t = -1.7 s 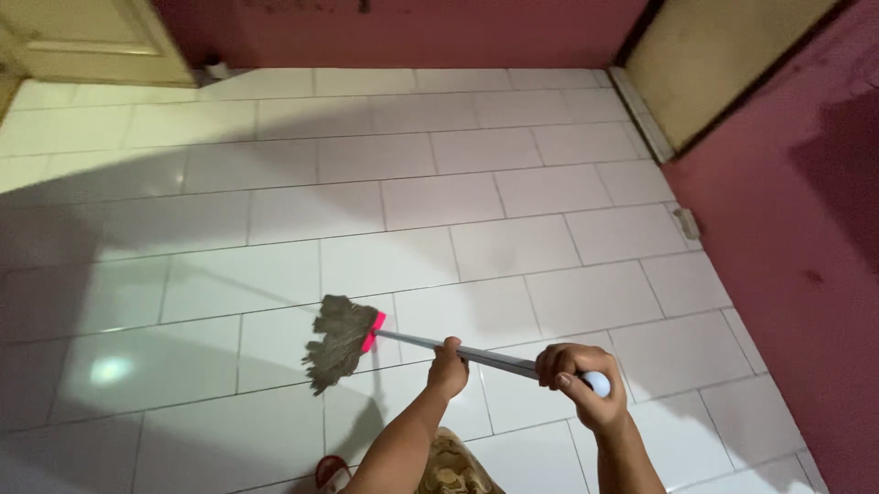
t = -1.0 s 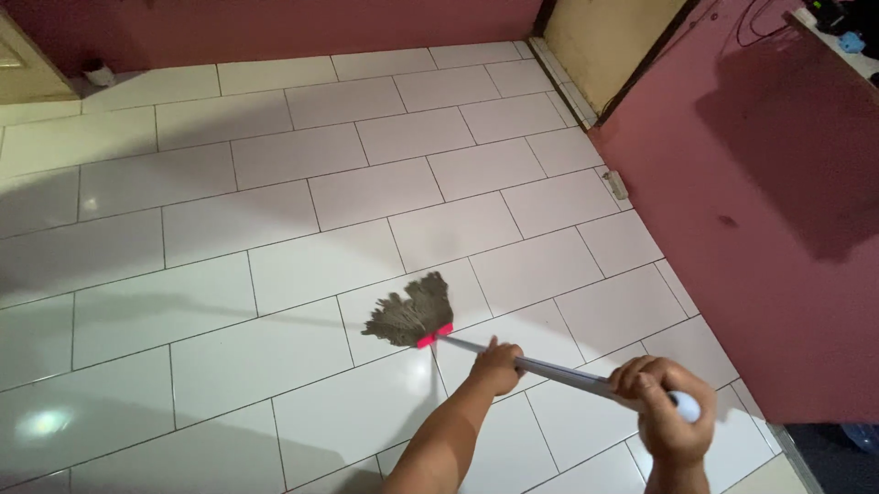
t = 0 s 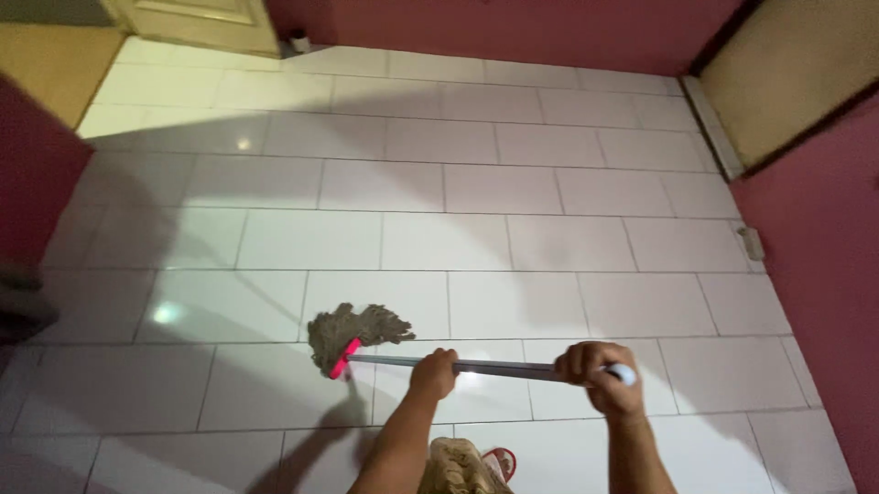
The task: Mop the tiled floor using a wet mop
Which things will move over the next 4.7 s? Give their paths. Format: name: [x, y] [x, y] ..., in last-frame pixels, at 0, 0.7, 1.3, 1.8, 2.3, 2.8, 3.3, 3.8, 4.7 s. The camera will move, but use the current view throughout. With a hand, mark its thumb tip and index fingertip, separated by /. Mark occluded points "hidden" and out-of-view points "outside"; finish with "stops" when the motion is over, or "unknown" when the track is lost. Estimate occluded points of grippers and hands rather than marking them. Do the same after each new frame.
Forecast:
string mop with grey handle and pink clamp: [401, 361] [229, 429] [333, 429] [494, 408] [655, 420] [644, 453] [529, 439] [376, 449] outside
left hand: [456, 370]/[455, 364] [301, 423]/[294, 412] [386, 414]/[378, 404] [531, 410]/[518, 397] [666, 444]/[659, 421] [688, 481]/[683, 479] [572, 445]/[570, 437] [429, 438]/[424, 426] [358, 480]/[345, 471]
right hand: [587, 374]/[597, 381] [348, 421]/[362, 422] [478, 413]/[494, 424] [738, 442]/[740, 460] outside outside outside outside [404, 475]/[422, 484]

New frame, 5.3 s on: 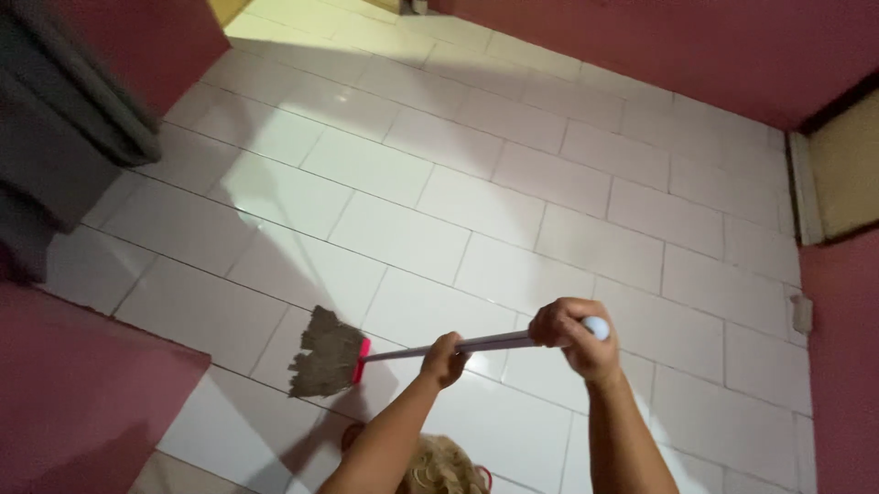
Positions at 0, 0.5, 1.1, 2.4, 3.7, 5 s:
string mop with grey handle and pink clamp: [412, 353] [548, 354] [593, 391] [314, 368] [168, 488] [394, 296]
left hand: [469, 350]/[463, 350] [570, 374]/[579, 373] [641, 430]/[635, 429] [375, 365]/[376, 361] [262, 440]/[262, 436] [427, 310]/[423, 298]
right hand: [553, 322]/[561, 345] [716, 407]/[717, 431] [855, 462]/[845, 489] [443, 369]/[453, 377] [249, 442]/[271, 443] [473, 335]/[490, 338]

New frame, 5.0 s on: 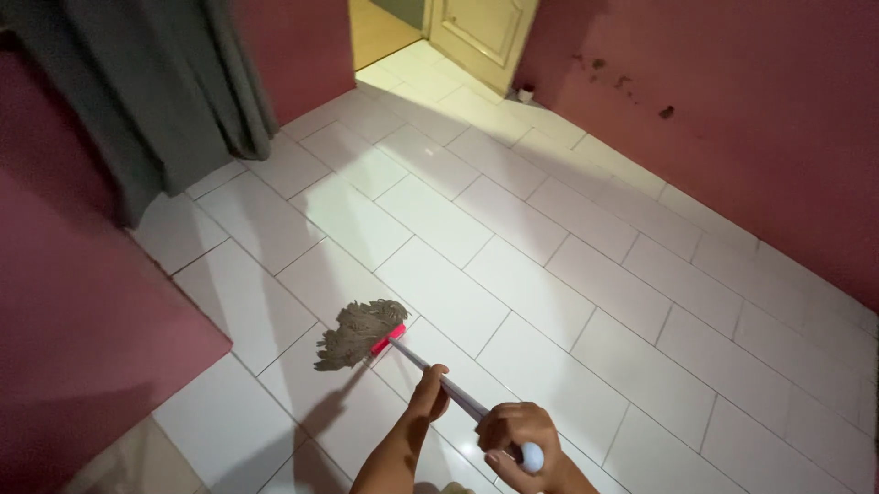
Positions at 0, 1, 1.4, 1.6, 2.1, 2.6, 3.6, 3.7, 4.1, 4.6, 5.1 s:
string mop with grey handle and pink clamp: [419, 362] [416, 293] [453, 291] [495, 304] [608, 366] [645, 357] [719, 464] [720, 465] [723, 429] [702, 426] [630, 419]
left hand: [444, 384]/[444, 370] [436, 337]/[432, 314] [475, 334]/[471, 320] [513, 353]/[510, 339] [606, 421]/[610, 408] [632, 410]/[636, 382] outside outside outside/[724, 486] [705, 487]/[703, 472] [684, 472]/[675, 458]
right hand: [487, 446]/[503, 454] [448, 328]/[467, 347] [495, 327]/[506, 349] [540, 351]/[546, 372] [675, 420]/[672, 444] [686, 399]/[677, 417] outside outside outside outside outside

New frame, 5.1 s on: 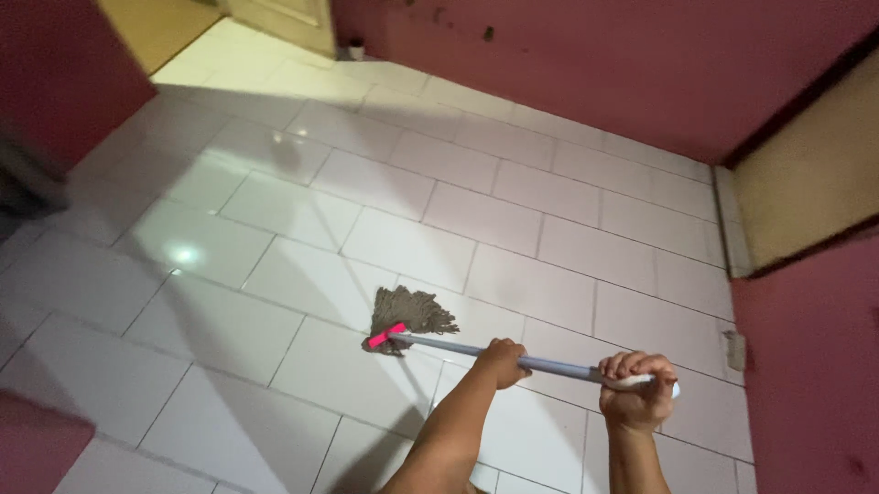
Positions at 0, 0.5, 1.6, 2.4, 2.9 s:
string mop with grey handle and pink clamp: [460, 349] [332, 383] outside outside outside
left hand: [530, 372]/[524, 362] [416, 372]/[411, 354] [234, 488]/[231, 482] [358, 437]/[355, 426] [376, 426]/[373, 425]
right hand: [671, 374]/[636, 374] [504, 352]/[476, 358] [220, 492]/[234, 490] [377, 417]/[389, 415] [411, 384]/[416, 388]

